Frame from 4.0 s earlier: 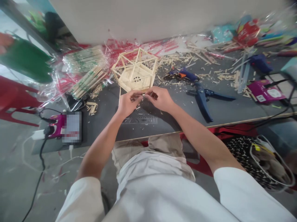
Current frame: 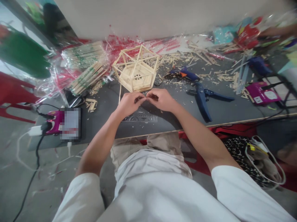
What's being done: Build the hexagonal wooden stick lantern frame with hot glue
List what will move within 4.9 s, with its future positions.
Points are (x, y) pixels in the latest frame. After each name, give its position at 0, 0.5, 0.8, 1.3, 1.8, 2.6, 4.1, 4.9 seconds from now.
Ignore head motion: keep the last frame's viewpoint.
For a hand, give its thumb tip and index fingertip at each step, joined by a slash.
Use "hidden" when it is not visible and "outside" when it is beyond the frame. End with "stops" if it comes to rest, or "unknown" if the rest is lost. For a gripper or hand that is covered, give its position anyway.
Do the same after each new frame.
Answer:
blue-handled cutting pliers: (202, 98) (202, 98) (202, 98) (202, 98) (202, 98) (202, 98) (186, 102) (154, 100)
long thin wooden stick: (146, 96) (145, 98) (145, 98) (144, 99) (145, 99) (146, 99) (156, 85) (162, 87)
left hand: (145, 99)/(145, 100) (143, 101)/(144, 101) (143, 101)/(143, 103) (143, 102)/(141, 104) (142, 103)/(143, 102) (144, 102)/(144, 105) (140, 93)/(142, 98) (144, 95)/(146, 96)
right hand: (145, 99)/(148, 100) (145, 101)/(146, 102) (145, 101)/(146, 102) (145, 102)/(146, 102) (145, 101)/(146, 101) (146, 103)/(147, 102) (187, 106)/(189, 111) (156, 105)/(160, 113)

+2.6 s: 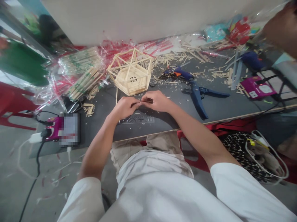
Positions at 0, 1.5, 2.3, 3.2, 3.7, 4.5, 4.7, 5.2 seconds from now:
blue-handled cutting pliers: (198, 96) (181, 101) (149, 101) (147, 101) (158, 122) (158, 125) (163, 124) (194, 98)
long thin wooden stick: (142, 101) (151, 87) (156, 88) (153, 89) (157, 108) (148, 86) stops
short wooden stick piece: hidden hidden hidden hidden hidden (145, 124) (141, 121) (135, 102)
left hand: (141, 104)/(141, 106) (136, 95)/(138, 100) (140, 97)/(142, 98) (139, 98)/(140, 101) (147, 121)/(147, 128) (143, 128)/(145, 132) (138, 124)/(140, 127) (132, 103)/(132, 106)
right hand: (142, 104)/(143, 104) (183, 106)/(185, 110) (152, 106)/(156, 113) (149, 106)/(157, 120) (160, 124)/(175, 137) (163, 130)/(174, 140) (168, 130)/(178, 137) (195, 104)/(207, 100)

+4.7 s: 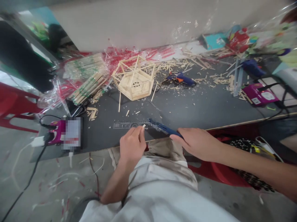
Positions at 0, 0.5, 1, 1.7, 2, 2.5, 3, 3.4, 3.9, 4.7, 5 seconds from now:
blue-handled cutting pliers: (166, 129) (196, 104) (199, 103) stops
short wooden stick piece: (144, 126) (138, 106) hidden hidden hidden hidden hidden hidden hidden hidden hidden
left hand: (141, 129)/(143, 133) (135, 107)/(134, 111) (139, 102)/(139, 106) (131, 101)/(133, 104) (67, 93)/(94, 92) (50, 93)/(60, 89) (136, 100)/(137, 102) (133, 99)/(134, 100) (137, 103)/(138, 107) (141, 101)/(141, 100) (142, 100)/(142, 99)
right hand: (171, 135)/(182, 142) (197, 109)/(209, 106) (179, 101)/(181, 98) (152, 97)/(153, 95) (150, 95)/(152, 94) (148, 99)/(147, 99) (150, 99)/(150, 100) (148, 99)/(152, 101) (152, 97)/(156, 98) (142, 98)/(147, 98) (141, 99)/(145, 97)

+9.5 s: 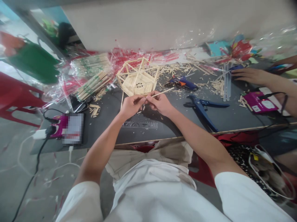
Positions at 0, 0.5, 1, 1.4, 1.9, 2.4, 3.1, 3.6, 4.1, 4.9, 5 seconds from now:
blue-handled cutting pliers: (199, 107) (199, 107) (199, 107) (203, 108) (211, 100) (165, 109) (154, 107) (153, 103) (153, 102) (196, 106) (199, 106)
long thin wooden stick: (160, 93) (159, 94) (155, 91) (156, 91) (157, 87) (156, 87) (157, 92) (158, 91) (176, 95) stops
short wooden stick piece: hidden hidden hidden hidden hidden hidden hidden hidden (144, 97) (141, 102) (141, 101)
left hand: (145, 99)/(146, 101) (146, 100)/(145, 102) (141, 98)/(141, 102) (142, 98)/(142, 102) (141, 96)/(141, 100) (139, 96)/(140, 100) (143, 99)/(144, 101) (143, 98)/(143, 100) (143, 99)/(142, 101) (139, 103)/(139, 105) (139, 103)/(139, 105)
right hand: (146, 96)/(149, 98) (146, 97)/(149, 99) (182, 106)/(182, 105) (198, 116)/(208, 101) (212, 108)/(216, 104) (166, 117)/(171, 120) (150, 111)/(156, 119) (153, 106)/(156, 120) (154, 108)/(160, 118) (192, 111)/(204, 106) (197, 111)/(211, 105)

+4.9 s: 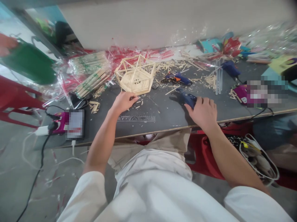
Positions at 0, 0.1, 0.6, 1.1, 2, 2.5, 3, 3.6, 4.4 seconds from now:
blue-handled cutting pliers: (190, 100) (193, 100) (197, 105) (194, 101) stops
blue hot glue gun: (180, 78) (180, 78) (180, 78) (175, 77) (154, 66) (152, 66) (152, 68) stops
short wooden stick piece: (139, 97) (139, 97) (141, 97) (139, 93) (126, 63) (124, 61) (127, 61) (130, 69) (133, 75)
left hand: (137, 99)/(138, 101) (137, 98)/(137, 100) (138, 101)/(138, 101) (139, 93)/(136, 101) (125, 63)/(125, 67) (122, 59)/(124, 64) (125, 61)/(126, 64) (129, 68)/(129, 71) (130, 75)/(130, 78)
right hand: (187, 105)/(198, 100) (191, 104)/(204, 99) (187, 93)/(194, 87) (172, 79)/(181, 78) (154, 79)/(157, 75) (154, 80)/(157, 78) (154, 80)/(157, 76) stops

